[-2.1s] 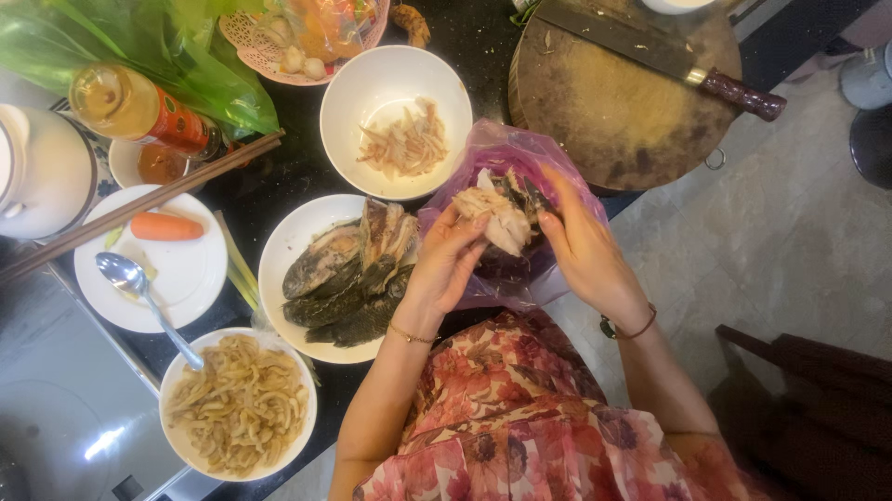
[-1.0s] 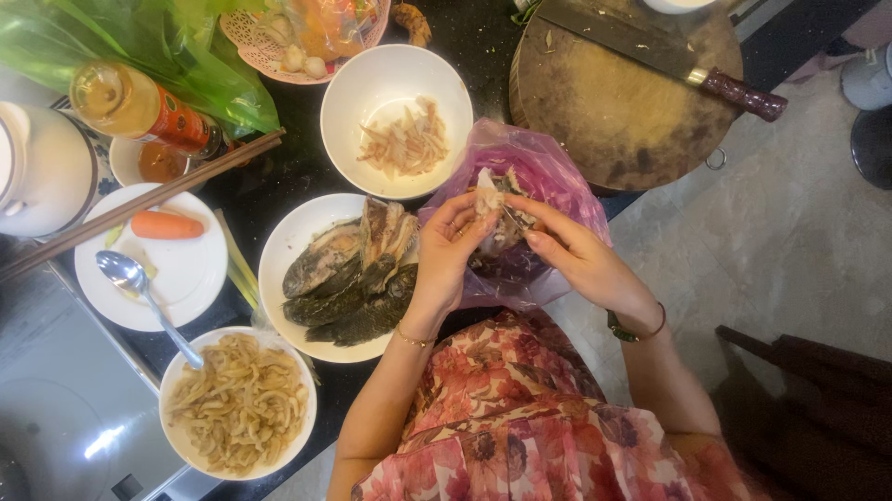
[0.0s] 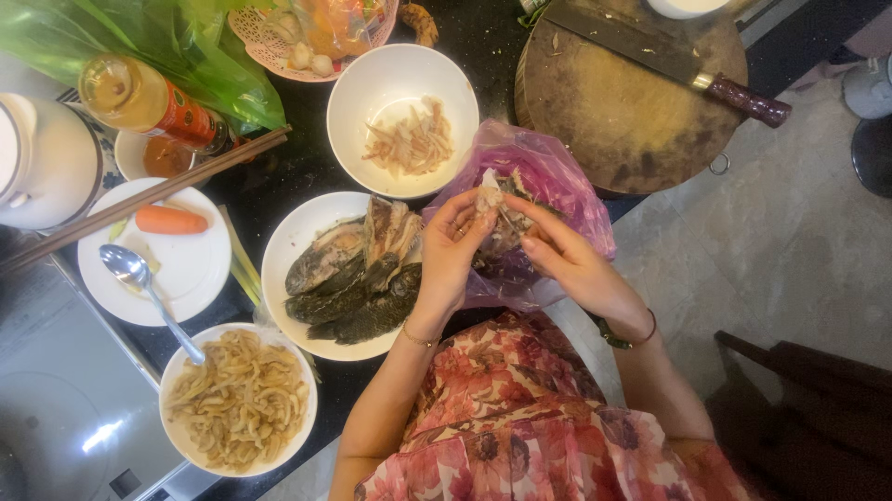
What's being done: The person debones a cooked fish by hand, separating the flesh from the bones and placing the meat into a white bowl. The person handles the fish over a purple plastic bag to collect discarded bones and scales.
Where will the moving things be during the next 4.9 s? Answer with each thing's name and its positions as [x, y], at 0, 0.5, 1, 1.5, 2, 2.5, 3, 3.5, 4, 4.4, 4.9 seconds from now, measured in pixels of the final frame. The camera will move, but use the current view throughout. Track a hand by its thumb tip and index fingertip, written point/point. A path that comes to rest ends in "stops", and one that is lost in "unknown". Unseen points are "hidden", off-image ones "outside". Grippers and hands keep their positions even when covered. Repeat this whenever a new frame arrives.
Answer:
small black-handled knife: [588, 312] [512, 242] [523, 243] [569, 299] [528, 251] [529, 259] [561, 256] [554, 245] [548, 236] [574, 280] [565, 280]
left hand: [490, 218]/[486, 190] [478, 206]/[485, 194] [471, 204]/[480, 186] [483, 210]/[492, 191] [480, 206]/[478, 181] [474, 206]/[490, 183] [474, 210]/[498, 194] [468, 210]/[487, 191] [461, 209]/[486, 197] [466, 207]/[483, 193] [459, 203]/[483, 194]
right hand: [524, 245]/[510, 200] [515, 250]/[509, 195] [523, 254]/[527, 196] [532, 240]/[512, 207] [514, 254]/[507, 206] [514, 269]/[521, 206] [515, 243]/[502, 186] [536, 230]/[519, 186] [547, 231]/[532, 196] [544, 233]/[519, 203] [539, 231]/[508, 214]

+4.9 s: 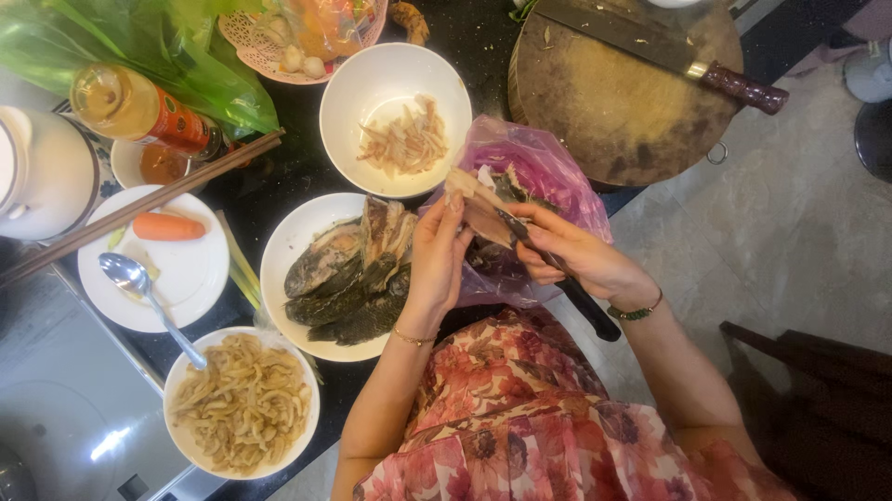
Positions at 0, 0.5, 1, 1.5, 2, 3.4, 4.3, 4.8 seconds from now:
piece of cooked fish flesh: [481, 209] [476, 222] [464, 185] [460, 192] [457, 196] [453, 187] stops
small black-handled knife: [560, 276] [577, 260] [544, 265] [532, 264] [531, 266] [497, 230] stops
left hand: [452, 202]/[476, 192] [459, 222]/[465, 208] [458, 201]/[461, 187] [453, 200]/[463, 190] [449, 201]/[463, 190] [450, 203]/[454, 189] [456, 204]/[462, 189] [450, 205]/[453, 190]
right hand: [532, 227]/[502, 211] [529, 219]/[496, 205] [507, 208]/[479, 181] [494, 204]/[474, 174] [488, 203]/[462, 176] [489, 225]/[478, 178] [489, 224]/[484, 170] [487, 227]/[481, 171]

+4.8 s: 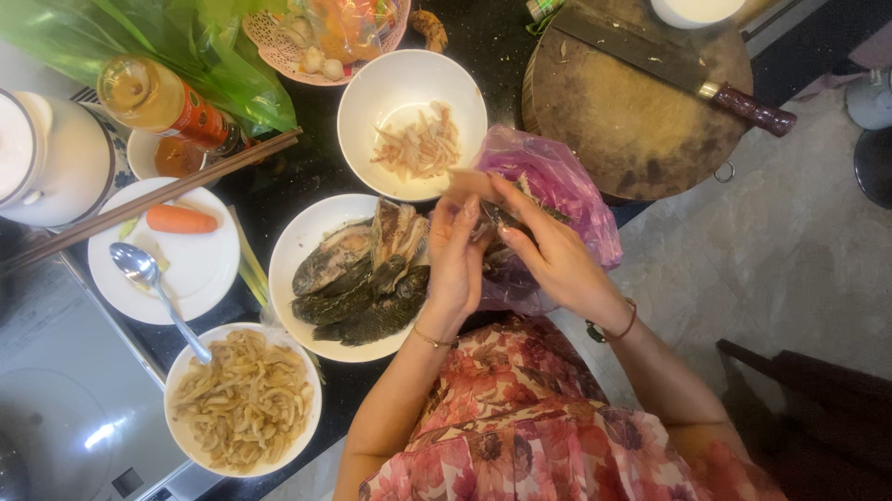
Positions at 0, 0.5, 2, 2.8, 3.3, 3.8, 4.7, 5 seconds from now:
piece of cooked fish flesh: [471, 189] [472, 189] [475, 193] [476, 194] [480, 191] [482, 193] [480, 191] [488, 203]
small black-handled knife: [513, 237] [541, 295] [526, 270] [526, 264] [527, 269] [526, 266] [545, 260] [556, 261]
left hand: [468, 208]/[470, 193] [460, 196]/[462, 177] [458, 207]/[462, 182] [459, 209]/[466, 184] [465, 211]/[469, 186] [470, 213]/[470, 188] stops
right hand: [504, 232]/[501, 176] [524, 247]/[504, 217] [500, 248]/[497, 195] [504, 239]/[500, 190] [503, 238]/[495, 196] [501, 233]/[497, 193] [497, 236]/[486, 196] [511, 231]/[499, 195]

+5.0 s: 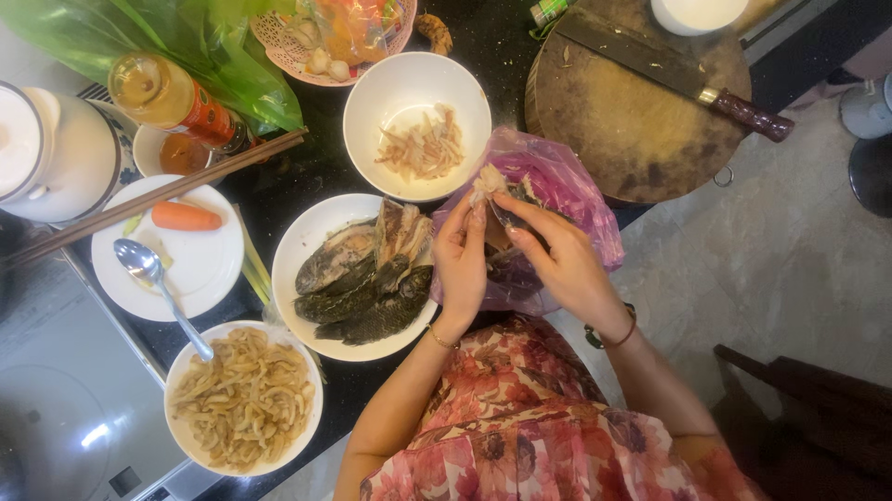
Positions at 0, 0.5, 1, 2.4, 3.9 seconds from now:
piece of cooked fish flesh: [491, 203] [494, 210] [497, 236] [498, 236] [489, 207]
small black-handled knife: [557, 262] [566, 263] [583, 259] [543, 239] [582, 264]
left hand: [480, 213]/[478, 190] [481, 208]/[487, 189] [491, 217]/[496, 198] [489, 214]/[497, 203] [478, 214]/[477, 185]
right hand: [513, 231]/[502, 195] [517, 243]/[514, 194] [518, 249]/[507, 198] [534, 242]/[515, 209] [513, 254]/[505, 206]

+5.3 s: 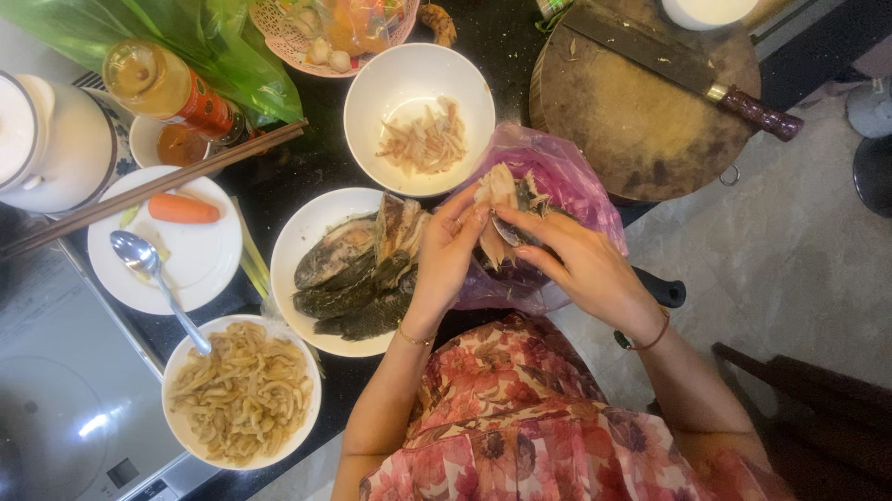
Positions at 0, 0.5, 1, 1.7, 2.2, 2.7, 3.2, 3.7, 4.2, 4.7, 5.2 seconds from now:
piece of cooked fish flesh: [495, 212] [497, 211] [490, 208] [488, 203] [493, 209] [492, 215] [489, 215] [483, 199] [490, 200] stops
small black-handled knife: [585, 259] [583, 257] [586, 261] [590, 265] [585, 259] [583, 271] [582, 282] [580, 293] [552, 274] [552, 274] [556, 268]
left hand: [483, 212]/[487, 182] [484, 211]/[487, 184] [474, 208]/[474, 181] [476, 214]/[472, 175] [484, 224]/[482, 185] [487, 218]/[480, 182] [479, 208]/[480, 183] [474, 208]/[462, 175] [477, 209]/[470, 178] stops
right hand: [519, 253]/[502, 207] [522, 248]/[508, 208] [554, 224]/[535, 196] [527, 252]/[516, 206] [516, 248]/[506, 200] [552, 222]/[542, 189] [544, 210]/[569, 174] [540, 222]/[526, 194] [530, 217]/[506, 200] [535, 212]/[506, 193] [536, 197]/[503, 179]

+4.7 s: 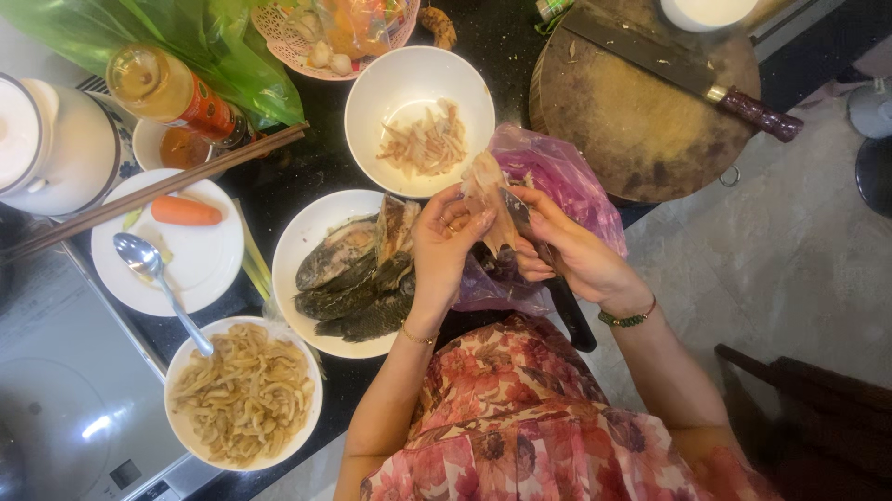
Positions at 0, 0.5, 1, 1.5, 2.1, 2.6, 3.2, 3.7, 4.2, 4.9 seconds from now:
piece of cooked fish flesh: [491, 202] [492, 195] [492, 198] [494, 197] [492, 199] [492, 200] [492, 200] [489, 201] [479, 198] [473, 193]
small black-handled knife: [552, 276] [556, 270] [535, 225] [587, 259] [603, 245] [603, 245] [596, 246] [574, 248] [577, 270] [598, 261]
left hand: [485, 216]/[468, 185] [486, 219]/[473, 183] [472, 204]/[476, 189] [471, 205]/[474, 186] [472, 204]/[474, 183] [471, 206]/[475, 185] [471, 206]/[476, 185] [470, 204]/[474, 184] [458, 201]/[459, 181] [448, 198]/[454, 182]
right hand: [535, 213]/[507, 195] [536, 199]/[503, 181] [523, 236]/[518, 186] [516, 251]/[511, 197] [515, 249]/[495, 199] [517, 250]/[496, 199] [512, 251]/[489, 209] [517, 237]/[501, 200] [557, 218]/[522, 197] [544, 236]/[534, 199]

